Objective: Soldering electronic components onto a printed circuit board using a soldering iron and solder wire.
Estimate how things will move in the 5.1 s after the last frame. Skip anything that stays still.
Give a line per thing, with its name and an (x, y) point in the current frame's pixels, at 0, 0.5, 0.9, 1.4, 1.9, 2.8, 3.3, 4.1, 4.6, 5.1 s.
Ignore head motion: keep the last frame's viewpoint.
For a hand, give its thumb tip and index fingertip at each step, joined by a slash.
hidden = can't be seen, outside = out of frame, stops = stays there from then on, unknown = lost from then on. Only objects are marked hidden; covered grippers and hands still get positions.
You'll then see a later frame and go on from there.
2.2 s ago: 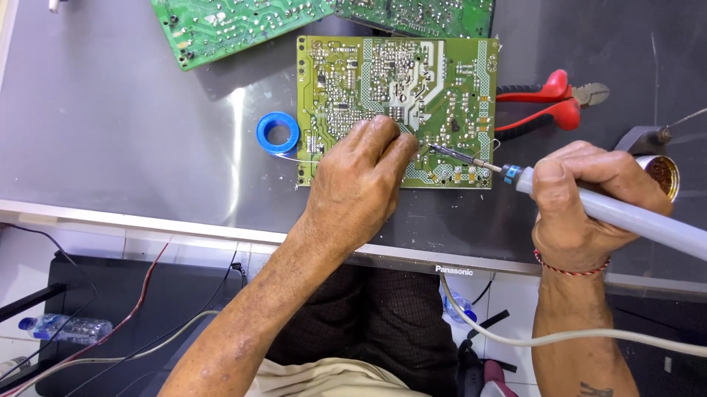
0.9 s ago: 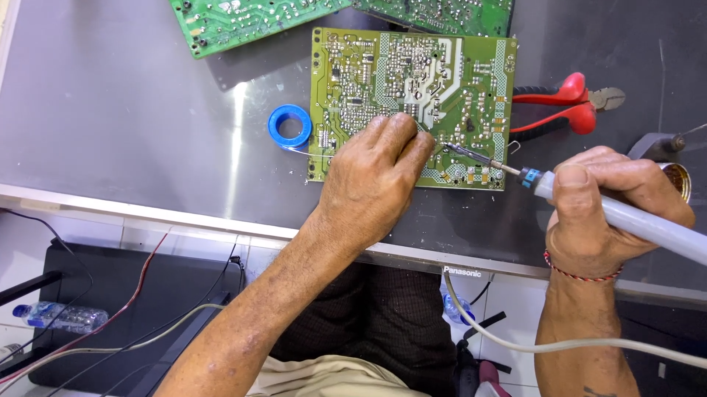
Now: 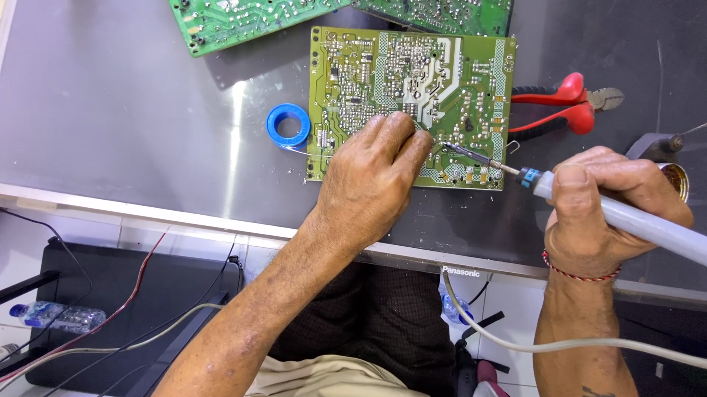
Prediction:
soldering iron with gray handle: (588, 202) (589, 204) (649, 179) (619, 145) (659, 35) (590, 111) (557, 124) (532, 137) (511, 146) (508, 149)
strand of solder wire: (312, 154) (310, 156) (318, 154) (330, 151) (310, 138) (330, 142) (344, 156) (365, 151) (359, 148) (360, 148)
left hand: (407, 139)/(417, 147) (426, 144)/(416, 137) (339, 131)/(343, 119) (314, 166)/(322, 161) (299, 157)/(309, 149) (316, 149)/(325, 143) (335, 161)/(335, 158) (354, 158)/(354, 155) stops
right hand: (573, 166)/(580, 187) (573, 167)/(580, 186) (693, 158)/(663, 176) (614, 114)/(606, 135) outside/(684, 26) (554, 84)/(561, 99) (541, 94)/(547, 106) (519, 108)/(536, 119) (492, 132)/(511, 130) (487, 134)/(508, 134)

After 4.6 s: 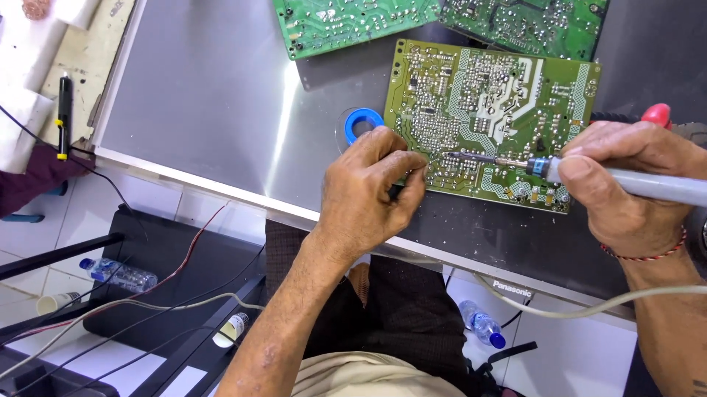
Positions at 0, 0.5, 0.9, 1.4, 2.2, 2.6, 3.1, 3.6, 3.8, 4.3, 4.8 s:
soldering iron with gray handle: (585, 174) (582, 177) (582, 177) (583, 177) (585, 176) (584, 175) (582, 176) (583, 180) (583, 180) (576, 198) (572, 203)
right hand: (566, 158)/(587, 158) (561, 160)/(583, 162) (563, 160)/(579, 158) (563, 161)/(579, 162) (566, 157)/(587, 160) (565, 157)/(585, 162) (563, 158)/(585, 160) (563, 161)/(583, 161) (563, 163)/(585, 162) (544, 175)/(570, 182) (536, 183)/(555, 183)

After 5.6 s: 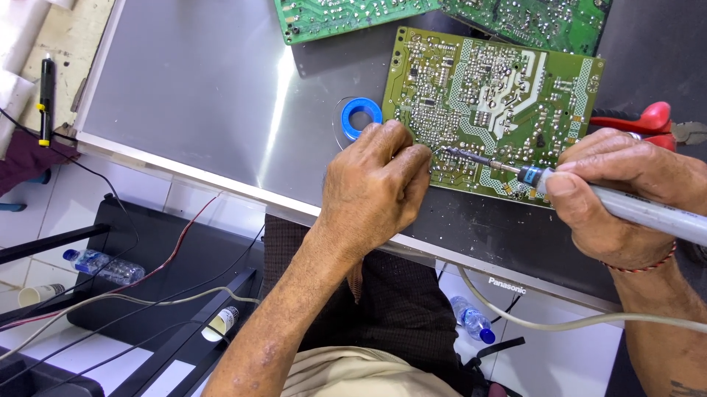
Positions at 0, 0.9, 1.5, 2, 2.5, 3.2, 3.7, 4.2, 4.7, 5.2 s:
left hand: (424, 154)/(418, 164) (427, 154)/(420, 162) (425, 152)/(420, 160) (426, 155)/(422, 161) (419, 152)/(424, 150) (431, 162)/(427, 161) (433, 158)/(428, 163) (432, 156)/(431, 159) (429, 151)/(433, 152) (424, 155)/(427, 158)

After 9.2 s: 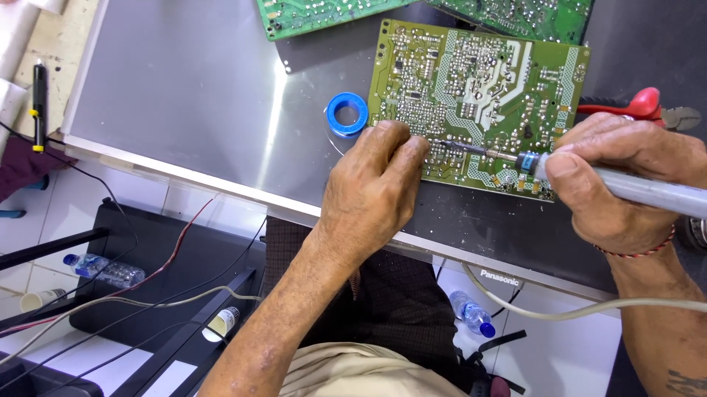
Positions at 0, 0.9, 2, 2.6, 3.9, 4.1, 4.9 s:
soldering iron with gray handle: (576, 174) (575, 175) (571, 180) (573, 175) (583, 156) (578, 168) (638, 125)
strand of solder wire: (431, 141) (432, 140) (432, 140) (430, 140) (431, 140) (428, 140) (417, 140)
right hand: (555, 153)/(576, 155) (553, 151)/(572, 158) (548, 154)/(567, 161) (553, 152)/(569, 156) (571, 123)/(579, 135) (567, 140)/(588, 152) (652, 122)/(634, 109)

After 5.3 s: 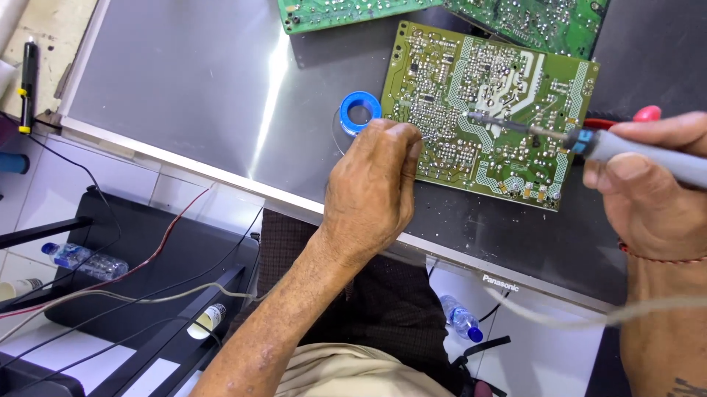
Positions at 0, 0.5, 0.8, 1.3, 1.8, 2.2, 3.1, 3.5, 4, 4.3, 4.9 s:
soldering iron with gray handle: (627, 153) (602, 177) (591, 174) (593, 173) (590, 175) stops
strand of solder wire: (428, 136) (430, 137) (431, 138) (437, 140) (436, 140) (437, 141) (441, 142) (441, 142) (446, 142) stops
left hand: (416, 147)/(416, 145) (419, 147)/(419, 142) (419, 148)/(420, 144) (419, 148)/(425, 147) (421, 146)/(423, 145) (419, 148)/(424, 147) (409, 150)/(426, 145) (407, 156)/(429, 146) (412, 151)/(430, 140) (411, 152)/(433, 144) (410, 154)/(433, 145)
right hand: (626, 162)/(627, 135) (596, 161)/(605, 155) (580, 156)/(595, 159) (581, 158)/(599, 156) (576, 159)/(592, 157) (575, 163)/(591, 161) (579, 159)/(593, 162) (578, 160)/(594, 160) stops

